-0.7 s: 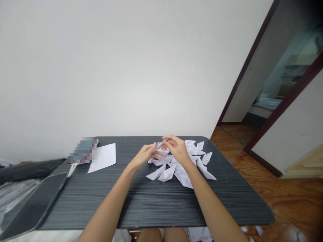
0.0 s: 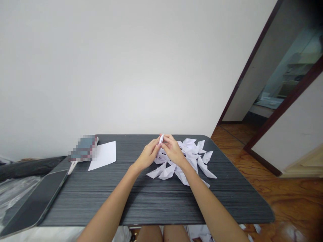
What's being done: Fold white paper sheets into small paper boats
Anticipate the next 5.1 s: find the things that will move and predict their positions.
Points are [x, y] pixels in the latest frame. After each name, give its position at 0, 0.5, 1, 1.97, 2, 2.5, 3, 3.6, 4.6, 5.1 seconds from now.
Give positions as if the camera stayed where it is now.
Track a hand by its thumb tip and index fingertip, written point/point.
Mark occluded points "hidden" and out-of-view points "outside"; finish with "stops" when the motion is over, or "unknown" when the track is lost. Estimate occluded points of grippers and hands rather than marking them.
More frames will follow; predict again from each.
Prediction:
left hand: [161, 146]/[165, 138] [160, 146]/[164, 136] [159, 148]/[162, 141] [160, 146]/[160, 141] [160, 146]/[161, 142] [159, 148]/[163, 142] [159, 147]/[164, 140] [157, 143]/[157, 141] [154, 141]/[155, 138] [155, 142]/[158, 139]
right hand: [160, 144]/[156, 135] [162, 144]/[157, 138] [163, 143]/[160, 141] [163, 144]/[163, 132] [164, 144]/[163, 132] [167, 145]/[164, 141] [166, 144]/[164, 141] [165, 144]/[169, 142] [166, 140]/[168, 141] [166, 143]/[170, 143]

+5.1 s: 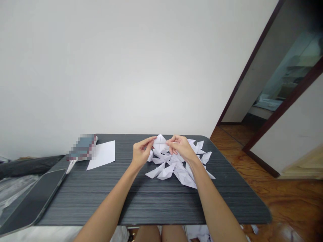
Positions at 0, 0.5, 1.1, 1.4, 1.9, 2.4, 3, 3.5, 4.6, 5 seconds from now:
white paper boat: [160, 143] [162, 145] [161, 148] [163, 149] [163, 146] [162, 146] [163, 149] [162, 146] [160, 147] [159, 142]
left hand: [154, 142]/[157, 138] [154, 148]/[162, 141] [152, 148]/[160, 142] [154, 149]/[161, 144] [155, 149]/[160, 146] [160, 145]/[162, 147] [157, 146]/[161, 146] [156, 147]/[160, 144] [159, 148]/[162, 150] [159, 148]/[161, 141]
right hand: [165, 142]/[169, 143] [167, 143]/[164, 143] [167, 146]/[162, 139] [166, 145]/[160, 142] [168, 143]/[161, 144] [163, 146]/[159, 146] [171, 144]/[165, 147] [168, 140]/[164, 142] [161, 141]/[162, 142] [159, 143]/[154, 140]

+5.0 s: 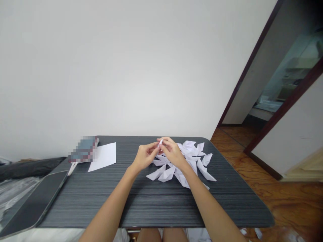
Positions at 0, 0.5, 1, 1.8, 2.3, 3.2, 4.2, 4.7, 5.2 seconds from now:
left hand: [160, 150]/[162, 143] [159, 148]/[159, 141] [159, 145]/[158, 140] [166, 155]/[166, 152] [162, 146]/[166, 153] [155, 145]/[160, 143] [159, 153]/[162, 149] [158, 150]/[162, 148] [160, 149]/[160, 149]
right hand: [160, 145]/[155, 142] [162, 147]/[156, 139] [163, 148]/[153, 143] [162, 145]/[161, 147] [162, 143]/[160, 148] [162, 145]/[161, 144] [166, 154]/[163, 152] [165, 151]/[163, 151] [165, 148]/[168, 149]

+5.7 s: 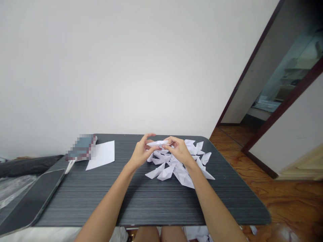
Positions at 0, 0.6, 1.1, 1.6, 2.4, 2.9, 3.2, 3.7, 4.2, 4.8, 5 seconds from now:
white paper boat: [158, 144] [161, 143] [157, 145] [160, 143] [162, 143] [157, 142] [155, 141] [159, 139] [138, 153] [134, 152] hidden
white paper boat: [149, 158] [149, 158] [149, 158] [149, 158] [149, 158] [149, 158] [149, 158] [149, 158] [149, 158] [149, 158] [119, 153]
left hand: [159, 148]/[157, 138] [159, 144]/[160, 145] [159, 146]/[159, 152] [159, 144]/[162, 149] [157, 142]/[161, 152] [147, 136]/[151, 149] [144, 135]/[151, 139] [131, 138]/[136, 139] [114, 164]/[115, 157] [116, 162]/[120, 157] [115, 163]/[118, 157]
right hand: [163, 146]/[168, 148] [164, 144]/[166, 144] [160, 147]/[162, 147] [163, 143]/[164, 147] [168, 137]/[167, 146] [168, 137]/[167, 148] [165, 141]/[162, 145] [168, 141]/[165, 144] [160, 148]/[157, 147] [133, 161]/[126, 153] [128, 162]/[125, 157]

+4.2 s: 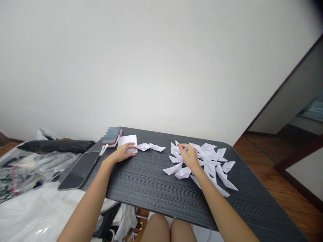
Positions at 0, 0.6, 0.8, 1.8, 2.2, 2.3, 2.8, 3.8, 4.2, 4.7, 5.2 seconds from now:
white paper boat: [143, 147] [143, 147] [144, 145] [169, 152] stops
white paper sheet: [127, 143] [127, 144] [127, 144] [137, 135] [173, 139] [175, 142] [177, 149] [179, 150] [180, 150] [180, 149] [176, 144]
left hand: [136, 154]/[137, 148] [139, 153]/[141, 149] [137, 153]/[140, 149] [129, 130]/[131, 131] [166, 122]/[167, 126] [173, 126]/[174, 130] [178, 136]/[178, 139] [177, 138]/[179, 138] [177, 138]/[179, 140] [175, 137]/[175, 141] [167, 132]/[168, 136]
right hand: [180, 146]/[176, 146] [153, 154]/[148, 146] [149, 154]/[146, 149] [176, 143]/[172, 142] [184, 133]/[184, 128] [186, 133]/[186, 131] [184, 141]/[182, 138] [186, 140]/[183, 141] [185, 140]/[183, 141] [187, 139]/[184, 141] [181, 144]/[180, 148]

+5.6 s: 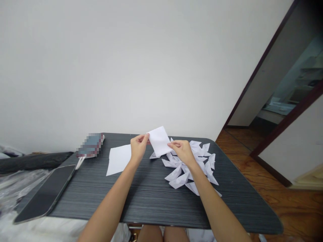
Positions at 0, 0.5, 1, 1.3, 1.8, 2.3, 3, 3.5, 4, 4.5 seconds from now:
white paper sheet: [159, 141] [162, 153] [164, 151] [160, 144] [166, 144] [170, 148] [171, 147] [171, 148] [173, 158] [168, 155]
left hand: [148, 134]/[150, 135] [159, 145]/[163, 148] [155, 142]/[157, 140] [154, 140]/[156, 140] [160, 141]/[159, 142] [160, 141]/[163, 144] [164, 144]/[167, 146] [166, 148]/[168, 146] [170, 156]/[173, 160] [166, 150]/[166, 155]
right hand: [168, 144]/[167, 146] [166, 148]/[164, 151] [171, 147]/[169, 148] [180, 138]/[177, 140] [169, 143]/[165, 142] [172, 147]/[166, 143] [173, 147]/[167, 145] [173, 147]/[167, 146] [169, 148]/[167, 151] [168, 148]/[167, 153]

